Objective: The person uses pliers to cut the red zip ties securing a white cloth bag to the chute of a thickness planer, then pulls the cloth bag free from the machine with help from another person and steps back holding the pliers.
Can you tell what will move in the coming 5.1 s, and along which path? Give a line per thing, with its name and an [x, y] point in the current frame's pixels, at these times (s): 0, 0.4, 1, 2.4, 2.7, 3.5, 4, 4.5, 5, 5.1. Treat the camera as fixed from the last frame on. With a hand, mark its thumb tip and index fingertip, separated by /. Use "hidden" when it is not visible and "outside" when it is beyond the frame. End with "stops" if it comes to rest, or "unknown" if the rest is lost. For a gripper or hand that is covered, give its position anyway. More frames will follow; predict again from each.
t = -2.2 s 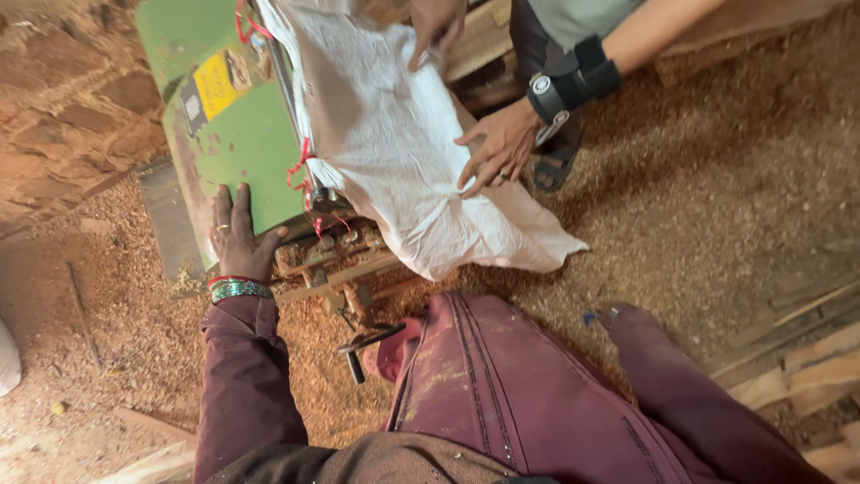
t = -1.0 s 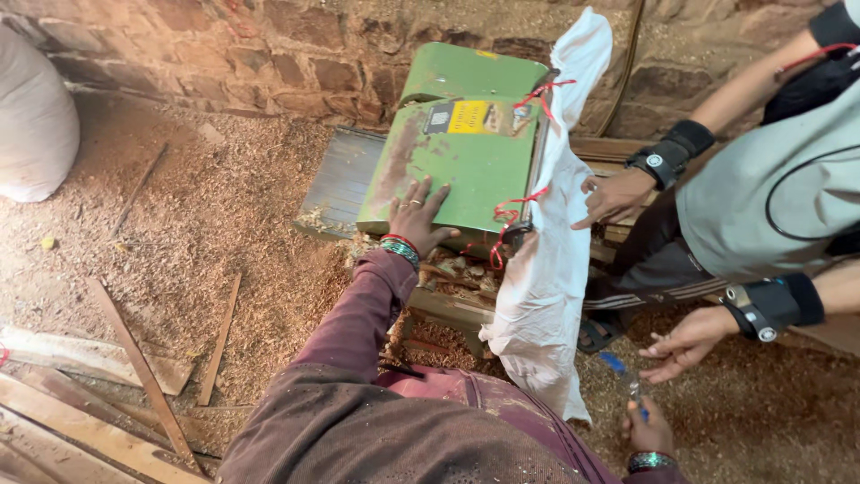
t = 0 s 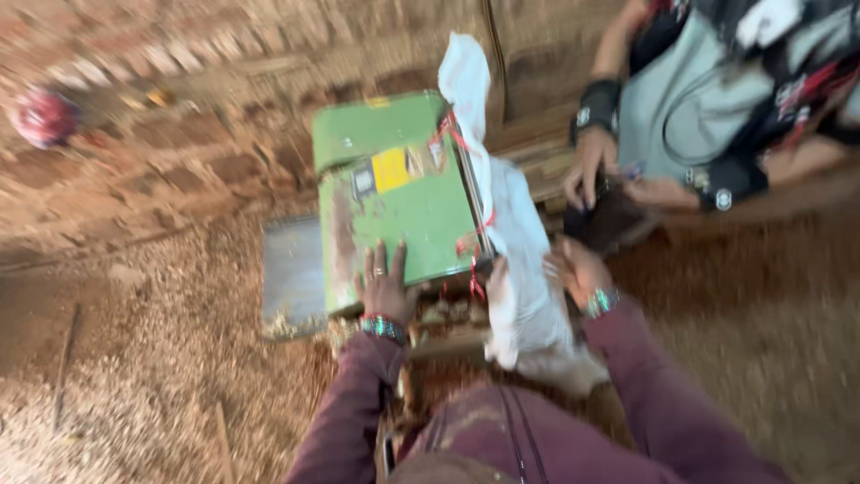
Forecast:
blue-handled pliers: [621, 179] [621, 179] [621, 179] [621, 179] [621, 179] [727, 366] [567, 382] [560, 377] [561, 346] [574, 349]
left hand: [428, 286]/[401, 242] [425, 292]/[399, 250] [408, 290]/[381, 248] [389, 285]/[365, 243] [388, 280]/[362, 240] [398, 284]/[372, 243] [405, 281]/[376, 241] [509, 382]/[506, 363] [504, 343]/[495, 344] [514, 347]/[506, 348]
right hand: [567, 237]/[554, 233] [535, 312]/[541, 304] [596, 398]/[597, 393] [574, 444]/[577, 428] [583, 444]/[582, 431] [656, 367]/[663, 363] [549, 391]/[550, 386] [514, 370]/[516, 354] [510, 387]/[524, 360] [513, 386]/[530, 358]

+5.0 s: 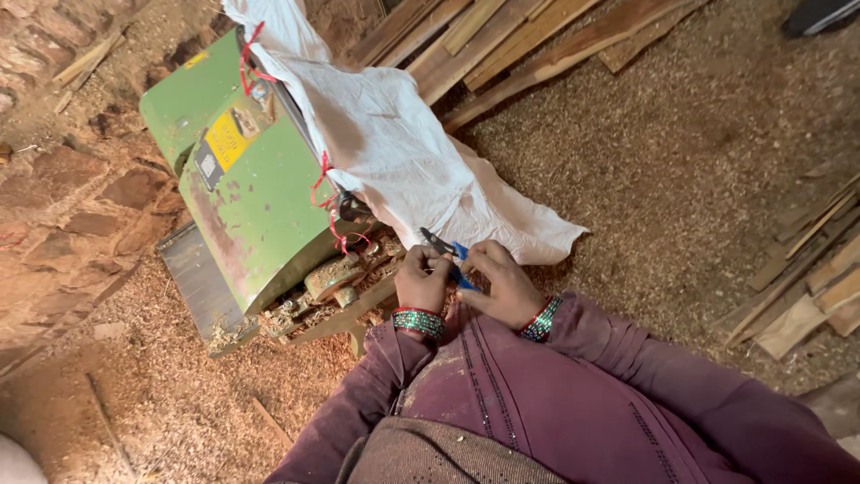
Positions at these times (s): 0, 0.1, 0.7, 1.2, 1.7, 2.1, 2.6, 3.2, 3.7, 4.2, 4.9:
blue-handled pliers: [450, 255] [465, 254] [506, 182] [483, 154] [460, 153] [429, 135] [439, 153] [450, 161] [468, 178] [589, 205] [480, 199]
white cloth sack: [390, 145] [390, 145] [397, 133] [394, 131] [386, 128] [389, 132] [393, 137] [390, 135] [396, 143] [406, 148] [409, 149]
left hand: [446, 255]/[439, 259] [457, 255]/[451, 259] [461, 205]/[465, 190] [445, 214]/[443, 188] [452, 208]/[454, 200] [452, 210]/[456, 206] [452, 214]/[454, 213] [453, 219]/[452, 213] [444, 206]/[449, 197] [437, 198]/[440, 187] [443, 245]/[442, 230]
right hand: [462, 296]/[466, 266] [468, 293]/[474, 259] [508, 229]/[507, 220] [482, 186]/[486, 187] [459, 175]/[464, 173] [459, 187]/[465, 190] [464, 211]/[469, 205] [456, 219]/[453, 195] [467, 224]/[469, 229] [581, 277]/[573, 269] [482, 243]/[477, 239]

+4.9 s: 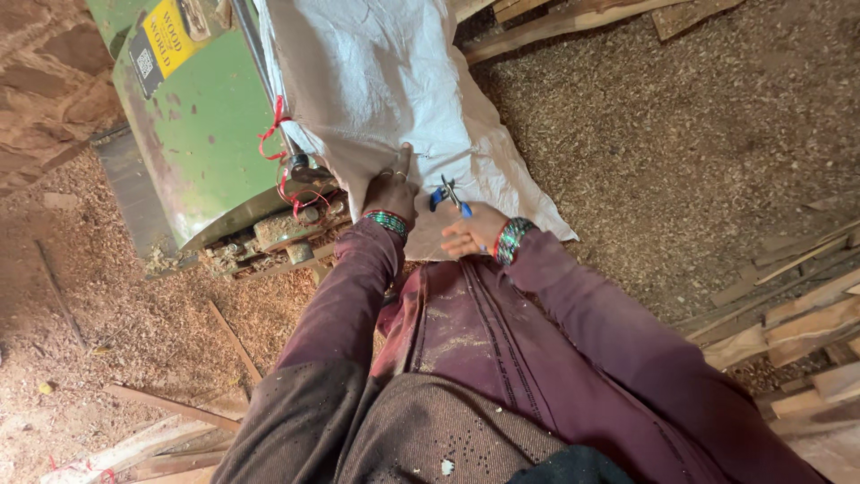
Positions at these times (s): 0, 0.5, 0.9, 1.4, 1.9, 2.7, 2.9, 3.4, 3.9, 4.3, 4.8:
blue-handled pliers: [449, 195] [440, 182] [437, 176] [431, 170] [430, 172] [463, 204] [468, 223] [574, 297] [485, 233] [464, 228] [464, 198]
white cloth sack: [390, 101] [394, 106] [391, 98] [393, 96] [392, 95] [397, 103] [399, 109] [400, 116] [393, 124] [392, 124] [385, 117]
left hand: [410, 214]/[413, 198] [415, 202]/[417, 204] [416, 209]/[422, 207] [416, 208]/[424, 201] [416, 213]/[419, 208] [411, 203]/[418, 199] [412, 201]/[420, 197] [416, 195]/[421, 191] [422, 237]/[433, 231] [459, 232]/[454, 218] [473, 201]/[472, 201]
right hand: [451, 223]/[448, 215] [444, 187]/[446, 201] [438, 171]/[439, 190] [425, 164]/[432, 182] [428, 178]/[438, 172] [457, 204]/[471, 198] [469, 222]/[484, 217] [568, 292]/[581, 302] [492, 239]/[507, 240] [476, 225]/[485, 224] [472, 192]/[480, 191]

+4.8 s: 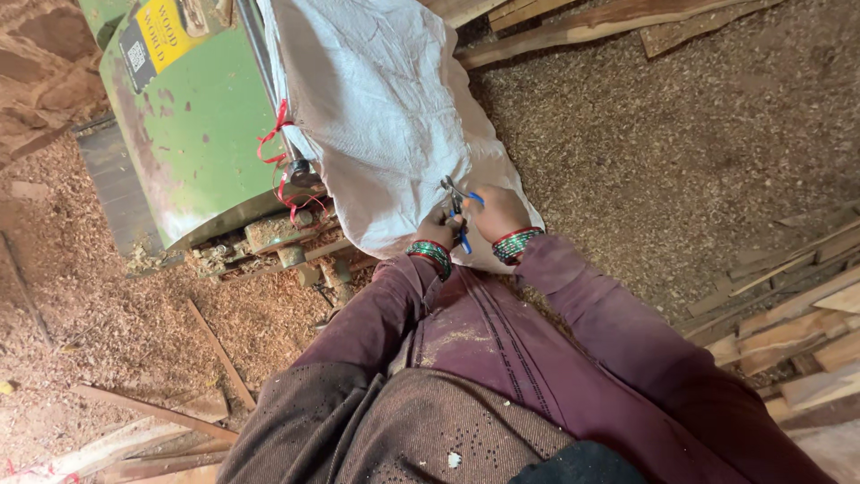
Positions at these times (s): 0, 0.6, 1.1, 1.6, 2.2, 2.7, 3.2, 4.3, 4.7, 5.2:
blue-handled pliers: [458, 204] [465, 193] [462, 201] [552, 264] [449, 217] [446, 187] [453, 184] [531, 279] [469, 233] [457, 208]
white cloth sack: [383, 121] [383, 115] [379, 103] [388, 118] [393, 120] [389, 116] [394, 111] [390, 116] [385, 117] [391, 128]
left hand: [466, 208]/[466, 208] [467, 206]/[471, 193] [432, 188]/[442, 154] [415, 194]/[424, 174] [443, 236]/[438, 234] [441, 215]/[435, 215] [453, 214]/[442, 205] [431, 212]/[437, 198] [411, 216]/[410, 212] [427, 272]/[430, 252]
right hand: [467, 200]/[474, 198] [463, 203]/[476, 181] [454, 215]/[450, 217] [544, 268]/[541, 258] [458, 225]/[452, 228] [443, 195]/[442, 203] [442, 185]/[442, 178] [529, 287]/[518, 276] [477, 240]/[467, 242] [466, 213]/[464, 217]

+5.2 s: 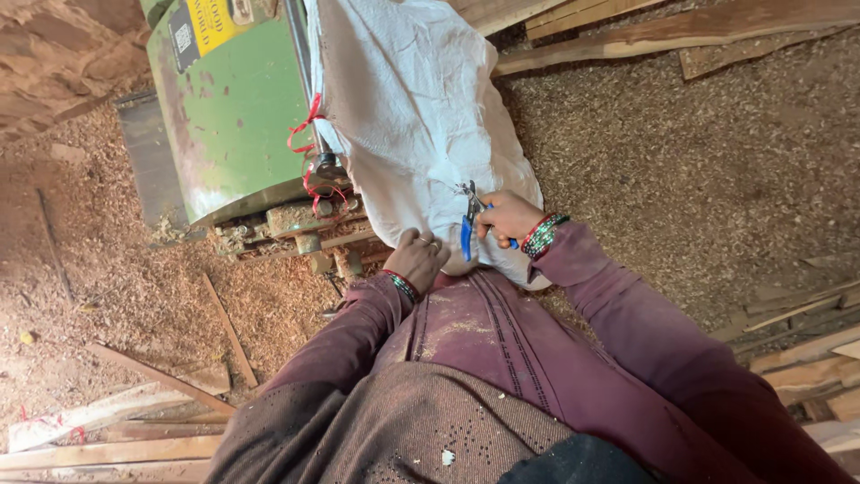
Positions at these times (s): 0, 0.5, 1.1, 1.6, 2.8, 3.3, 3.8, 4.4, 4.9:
blue-handled pliers: [472, 212] [462, 200] [455, 185] [475, 186] [467, 203] [455, 227] [537, 295] [537, 208] [465, 102]
white cloth sack: [417, 128] [422, 124] [422, 119] [418, 107] [427, 103] [418, 118] [427, 113] [419, 133] [422, 146]
left hand: [436, 272]/[441, 253] [443, 265]/[448, 254] [444, 284]/[441, 252] [456, 199]/[454, 159] [455, 176]/[450, 177] [423, 188]/[436, 173] [411, 170]/[419, 154] [425, 256]/[432, 224] [416, 272]/[416, 269]
right hand: [481, 219]/[478, 222] [465, 205]/[464, 211] [461, 176]/[463, 169] [478, 190]/[484, 190] [454, 227]/[452, 188] [451, 238]/[450, 239] [531, 300]/[525, 302] [520, 219]/[523, 210] [471, 113]/[467, 96]

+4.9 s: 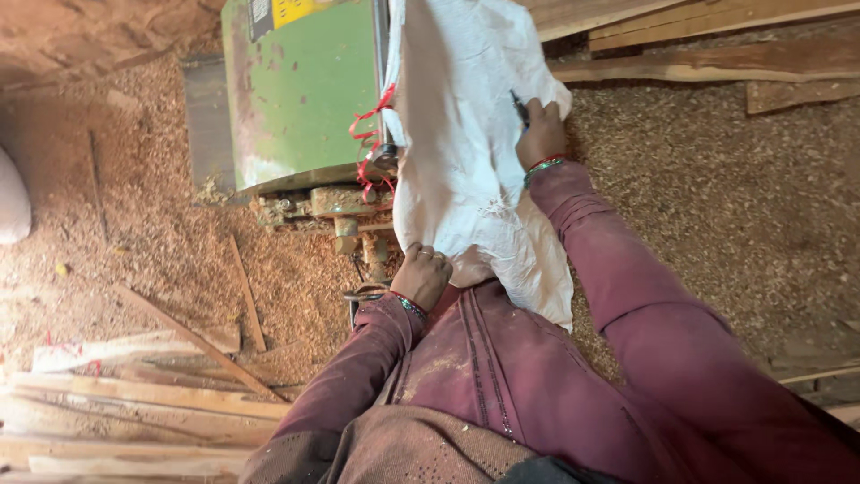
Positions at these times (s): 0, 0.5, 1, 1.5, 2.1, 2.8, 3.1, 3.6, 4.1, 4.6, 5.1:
blue-handled pliers: [521, 110] [560, 40] [551, 167] [540, 155] [499, 157] [536, 153] [552, 207] [526, 212] [525, 212] [515, 188] [506, 185]
white cloth sack: [470, 148] [485, 134] [458, 108] [460, 107] [460, 107] [459, 107] [463, 110] [462, 120] [467, 111] [467, 118] [449, 118]
left hand: [442, 272]/[442, 269] [475, 264]/[479, 256] [496, 190]/[501, 185] [495, 190]/[493, 177] [494, 206]/[495, 203] [484, 206]/[486, 201] [490, 213]/[494, 203] [515, 239]/[502, 208] [524, 223]/[516, 234] [524, 218]/[511, 217] [513, 215]/[501, 219]
right hand: [525, 122]/[525, 104] [553, 41]/[567, 26] [520, 172]/[538, 169] [537, 167]/[541, 152] [504, 170]/[510, 150] [517, 165]/[526, 157] [546, 208]/[539, 199] [536, 228]/[524, 216] [529, 217]/[528, 207] [527, 185]/[534, 188] [525, 178]/[533, 177]

